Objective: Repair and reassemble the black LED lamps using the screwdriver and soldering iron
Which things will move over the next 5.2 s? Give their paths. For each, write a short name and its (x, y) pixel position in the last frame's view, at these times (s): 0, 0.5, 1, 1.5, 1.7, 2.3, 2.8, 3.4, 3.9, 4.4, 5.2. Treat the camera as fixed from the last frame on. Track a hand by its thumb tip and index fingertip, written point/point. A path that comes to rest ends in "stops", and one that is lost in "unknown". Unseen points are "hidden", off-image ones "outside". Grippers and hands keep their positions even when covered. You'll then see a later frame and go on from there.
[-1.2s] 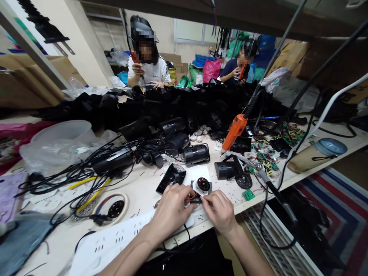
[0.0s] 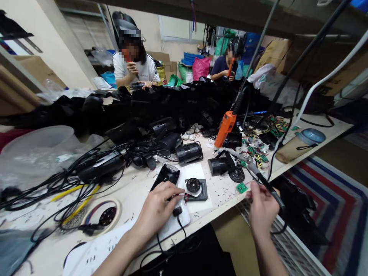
soldering iron: (264, 182) (282, 201) (208, 223) (202, 222) (203, 222) (203, 224) (201, 223) (186, 212) (223, 204) (261, 213) (262, 207)
left hand: (179, 195)/(186, 194) (178, 195)/(175, 188) (174, 190)/(172, 191) (174, 190)/(174, 194) (174, 191)/(173, 196) (174, 190)/(173, 196) (173, 190)/(172, 196) (174, 195)/(178, 200) (176, 192)/(178, 197) (183, 194)/(184, 200) (180, 193)/(180, 197)
right hand: (249, 184)/(256, 185) (263, 177)/(266, 170) (201, 214)/(202, 204) (196, 216)/(193, 206) (196, 216)/(193, 206) (195, 217)/(193, 209) (197, 214)/(193, 204) (183, 199)/(168, 195) (221, 189)/(214, 185) (248, 201)/(246, 191) (245, 188)/(246, 187)

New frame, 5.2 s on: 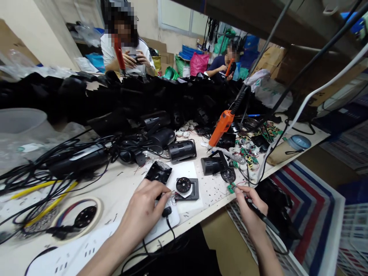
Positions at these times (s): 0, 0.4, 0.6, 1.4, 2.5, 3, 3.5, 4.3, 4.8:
soldering iron: (254, 209) (260, 210) (242, 227) (200, 236) (197, 231) (197, 232) (197, 232) (205, 249) (220, 251)
right hand: (237, 189)/(237, 188) (241, 191)/(242, 189) (229, 216)/(228, 209) (195, 225)/(191, 220) (192, 222)/(187, 218) (191, 221)/(187, 218) (191, 222)/(186, 219) (202, 240)/(196, 235) (217, 238)/(213, 232)

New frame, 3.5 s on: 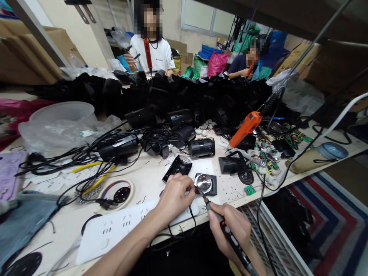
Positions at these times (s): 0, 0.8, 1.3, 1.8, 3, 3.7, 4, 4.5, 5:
soldering iron: (221, 222) (231, 237) (248, 241) (226, 204) (221, 196) (229, 200) (320, 214) (280, 175) (280, 175)
left hand: (191, 189)/(193, 194) (191, 189)/(193, 193) (191, 187)/(194, 192) (193, 185)/(196, 186) (198, 191)/(200, 194) (170, 166)/(165, 167) (173, 165)/(168, 168) (173, 169)/(170, 169) (163, 175)/(160, 171)
right hand: (213, 213)/(210, 209) (224, 230)/(220, 224) (240, 231)/(238, 223) (214, 195)/(216, 183) (211, 188)/(213, 175) (218, 192)/(220, 180) (296, 187)/(286, 182) (252, 177)/(261, 183) (199, 214)/(194, 220)

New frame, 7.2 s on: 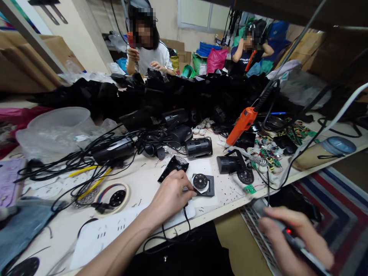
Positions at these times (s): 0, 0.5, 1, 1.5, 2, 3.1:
soldering iron: (283, 228) (230, 230) (225, 228) (223, 232) (220, 231) (245, 227)
left hand: (195, 191)/(194, 194) (192, 191)/(194, 194) (192, 192)/(194, 196) (190, 191)/(193, 194) (190, 193)/(193, 196) (168, 154)/(174, 154)
right hand: (264, 218)/(265, 211) (221, 221)/(219, 218) (217, 219)/(214, 216) (214, 221)/(213, 217) (210, 218)/(210, 216) (237, 218)/(238, 217)

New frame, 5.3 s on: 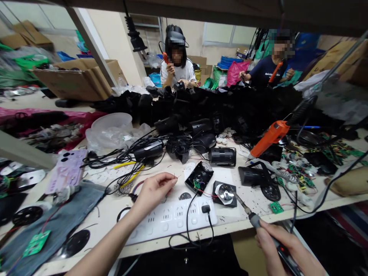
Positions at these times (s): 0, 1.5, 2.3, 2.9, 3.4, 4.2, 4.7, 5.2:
soldering iron: (269, 236) (244, 210) (259, 242) (254, 237) (260, 245) (264, 251) (261, 249) (258, 246)
left hand: (177, 180)/(175, 182) (215, 195)/(217, 200) (213, 195)/(216, 200) (214, 195)/(217, 200) (214, 194)/(218, 199) (212, 195)/(217, 195) (217, 194)/(217, 198) (214, 194)/(216, 199)
right hand: (261, 230)/(261, 226) (230, 200)/(234, 187) (248, 237)/(244, 225) (244, 232)/(240, 220) (250, 242)/(246, 229) (254, 247)/(250, 234) (249, 243)/(246, 231) (245, 239)/(242, 226)

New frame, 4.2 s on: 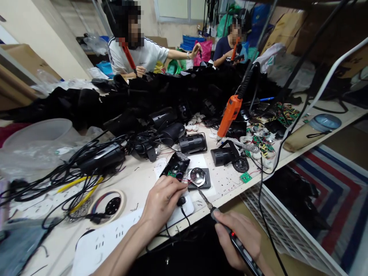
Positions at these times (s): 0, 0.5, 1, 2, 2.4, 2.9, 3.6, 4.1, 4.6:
soldering iron: (227, 228) (224, 227) (222, 225) (218, 223) (219, 226) (227, 233) (278, 160) (265, 160) (265, 160)
orange electric screwdriver: (229, 116) (229, 116) (229, 116) (229, 116) (229, 116) (229, 116) (229, 116) (229, 116) (227, 127)
left hand: (183, 188)/(188, 186) (188, 185)/(189, 188) (187, 184)/(189, 189) (186, 185)/(188, 190) (186, 184)/(189, 190) (187, 186)/(189, 191) (185, 183)/(187, 183) (188, 183)/(189, 170) (200, 188)/(197, 161)
right hand: (223, 225)/(217, 215) (219, 222)/(214, 214) (216, 219)/(211, 209) (211, 215)/(206, 207) (214, 220)/(209, 210) (222, 227)/(215, 217) (265, 149)/(265, 152) (224, 144)/(240, 134) (217, 131)/(216, 120)

